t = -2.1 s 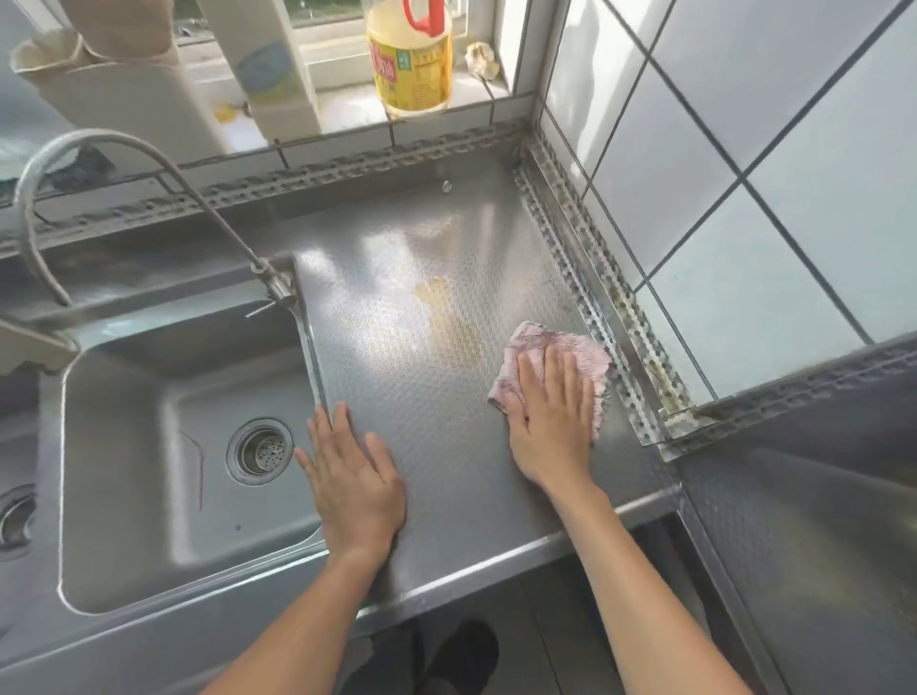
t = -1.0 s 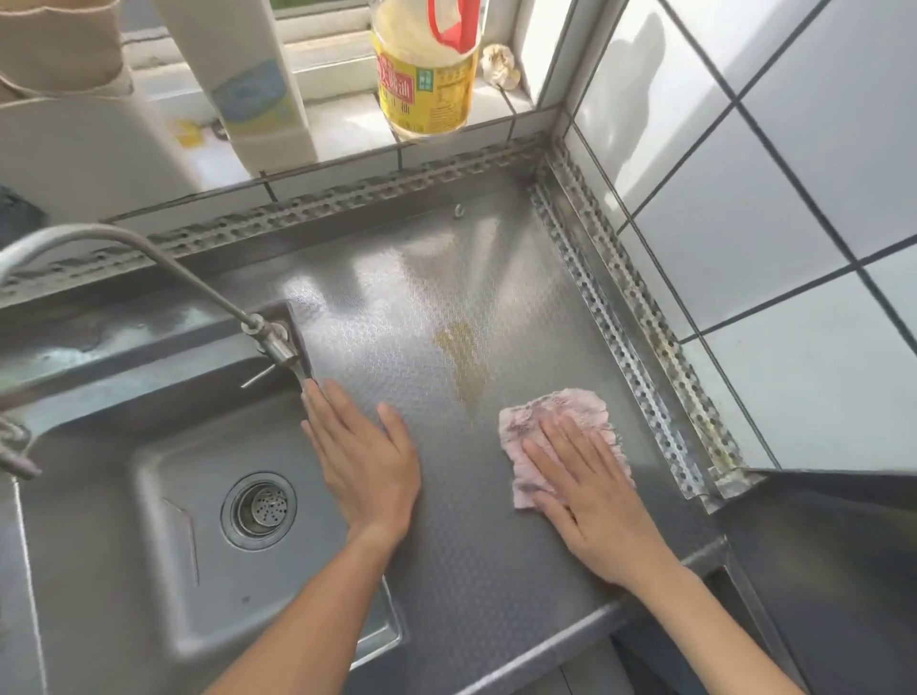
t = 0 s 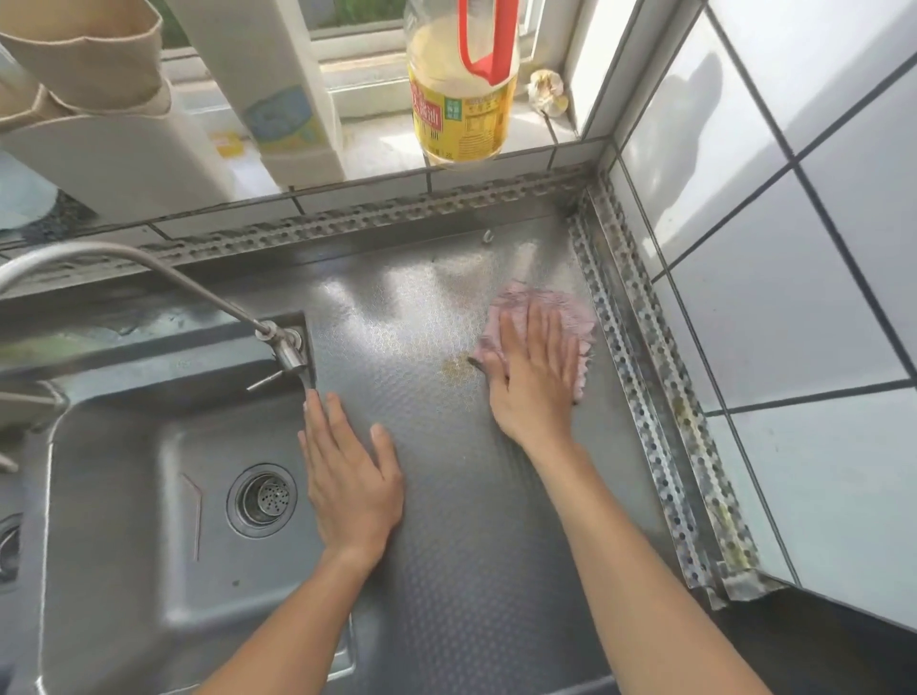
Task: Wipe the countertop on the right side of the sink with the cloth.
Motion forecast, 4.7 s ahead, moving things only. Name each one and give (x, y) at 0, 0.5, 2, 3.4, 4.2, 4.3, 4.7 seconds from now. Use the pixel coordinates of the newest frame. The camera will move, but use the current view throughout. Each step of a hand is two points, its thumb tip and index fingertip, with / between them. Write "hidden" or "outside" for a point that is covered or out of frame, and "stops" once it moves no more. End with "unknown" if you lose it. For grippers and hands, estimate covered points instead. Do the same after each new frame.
pink cleaning cloth: (539, 337) (558, 346) (554, 297) (554, 617) (611, 633) (659, 603) outside
left hand: (373, 427)/(325, 399) (370, 429)/(322, 403) (368, 428)/(323, 399) outside/(340, 627) outside/(345, 631) outside/(345, 636) outside/(339, 646)
right hand: (491, 350)/(508, 311) (526, 378)/(530, 330) (521, 321)/(530, 280) (522, 672)/(524, 594) (575, 669)/(584, 602) (620, 617)/(636, 564) outside

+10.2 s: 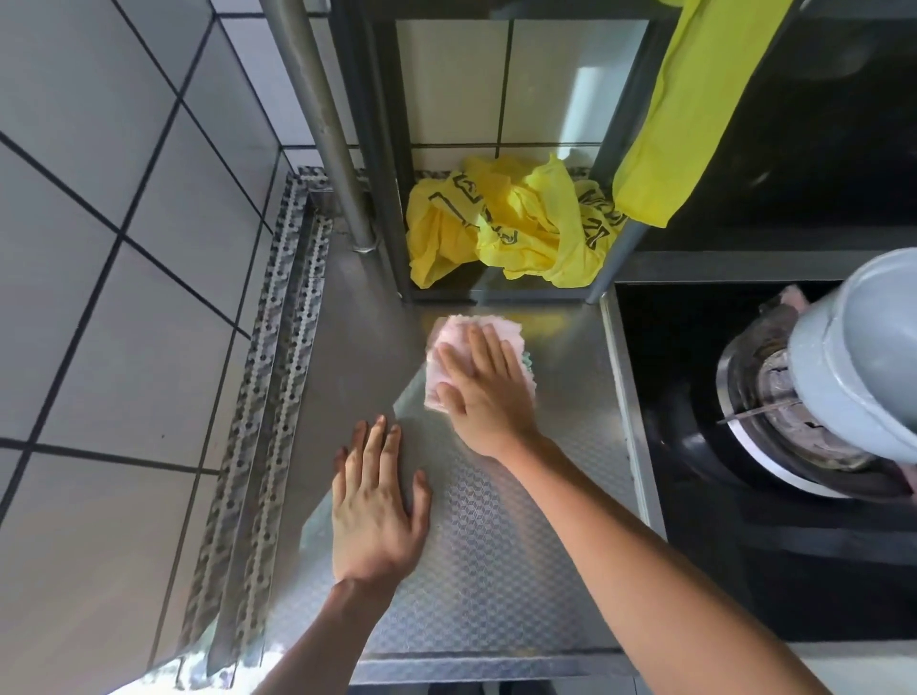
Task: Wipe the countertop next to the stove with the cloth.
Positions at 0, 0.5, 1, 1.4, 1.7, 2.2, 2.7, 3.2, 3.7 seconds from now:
pink cleaning cloth: (479, 361) (548, 361) (390, 407) (340, 351) (439, 452) (419, 403) (576, 500) (374, 516) (587, 490)
left hand: (417, 474)/(390, 432) (364, 540)/(352, 493) (364, 547)/(351, 499) (360, 544)/(349, 501) (355, 572)/(342, 527) (359, 580)/(344, 531) (343, 646)/(336, 594) stops
right hand: (448, 385)/(446, 349) (515, 374)/(522, 335) (385, 442)/(389, 426) (303, 380)/(293, 339) (428, 496)/(408, 455) (380, 433)/(387, 403) (547, 528)/(534, 473) (339, 560)/(334, 514) (556, 505)/(555, 457)

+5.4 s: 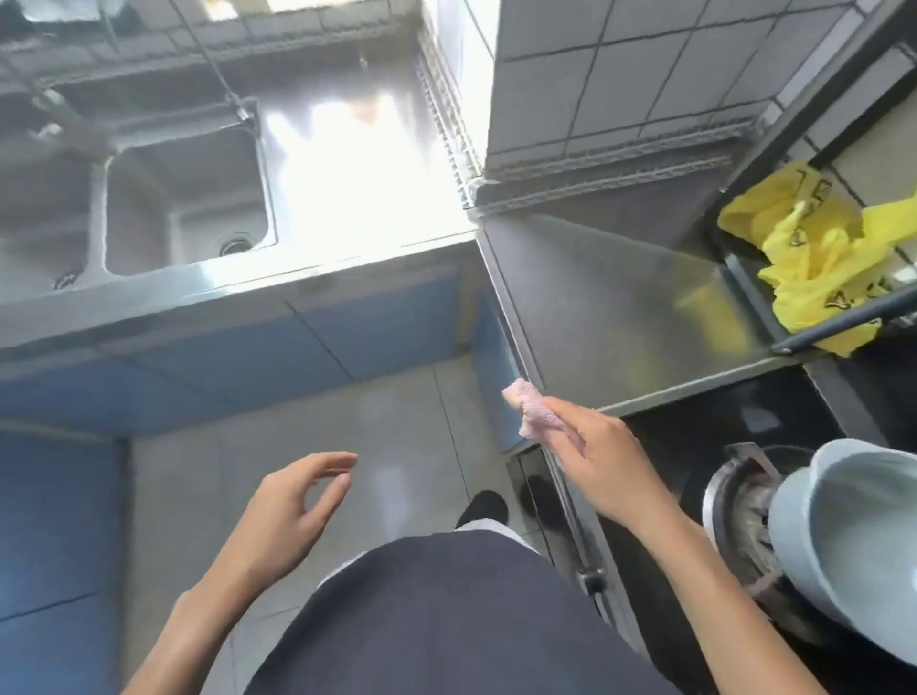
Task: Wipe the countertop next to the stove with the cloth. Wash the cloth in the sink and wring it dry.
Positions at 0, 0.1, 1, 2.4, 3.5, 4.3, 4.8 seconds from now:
pink cleaning cloth: (537, 413) (481, 436) outside outside outside outside outside
left hand: (345, 479)/(356, 464) (296, 526)/(307, 506) outside outside outside outside outside
right hand: (544, 425)/(525, 395) (495, 451)/(472, 430) outside outside outside (29, 146)/(47, 152) (42, 152)/(54, 158)

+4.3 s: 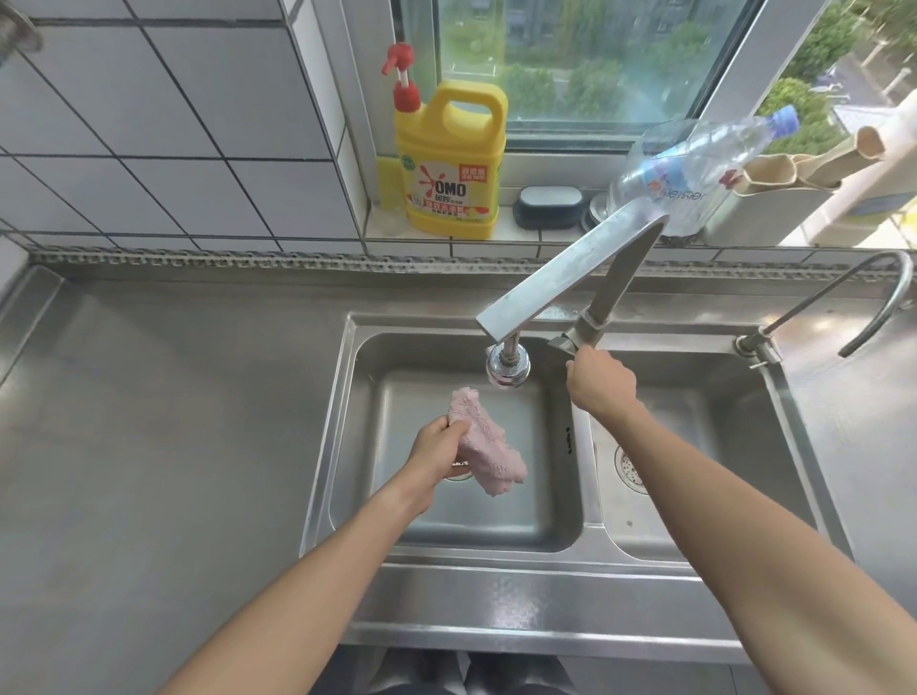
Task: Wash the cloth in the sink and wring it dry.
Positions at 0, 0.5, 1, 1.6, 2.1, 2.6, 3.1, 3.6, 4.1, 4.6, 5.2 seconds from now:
pink cleaning cloth: (486, 443) (496, 435) (501, 425) (502, 420) (495, 437) (511, 432) (507, 423) (517, 427) (509, 428) (492, 434) (516, 433)
left hand: (465, 426)/(475, 428) (475, 419)/(484, 421) (481, 409)/(491, 410) (489, 397)/(501, 399) (481, 402)/(495, 403) (507, 396)/(514, 416) (480, 367)/(485, 394) (530, 383)/(524, 400) (514, 394)/(512, 399) (503, 399)/(498, 396) (484, 417)/(479, 401)
right hand: (578, 369)/(584, 371) (586, 375)/(582, 376) (588, 380)/(580, 377) (523, 401)/(531, 404) (497, 405)/(482, 415) (506, 392)/(498, 416) (535, 380)/(525, 414) (524, 372)/(523, 389) (512, 376)/(512, 393) (505, 395)/(501, 413) (510, 389)/(507, 408)

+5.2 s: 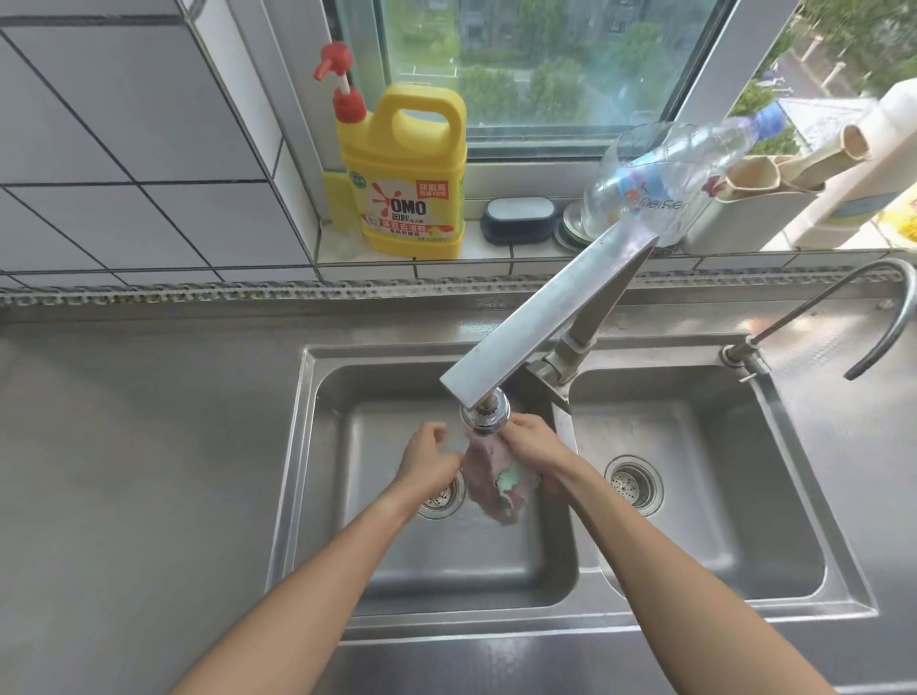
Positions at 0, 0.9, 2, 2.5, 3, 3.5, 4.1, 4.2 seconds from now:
pink cleaning cloth: (497, 474) (466, 458) (482, 464) (480, 468) (479, 470) (471, 466) (457, 443) (464, 442)
left hand: (461, 457)/(454, 437) (442, 410)/(458, 429) (485, 429)/(484, 444) (490, 424)/(494, 439) (462, 429)/(462, 451) (466, 444)/(470, 440) (431, 404)/(446, 416) (437, 404)/(451, 416)
right hand: (488, 425)/(485, 447) (470, 434)/(469, 450) (469, 414)/(485, 418) (483, 413)/(489, 419) (472, 428)/(471, 429) (457, 438)/(456, 429) (474, 421)/(453, 424) (484, 413)/(464, 423)

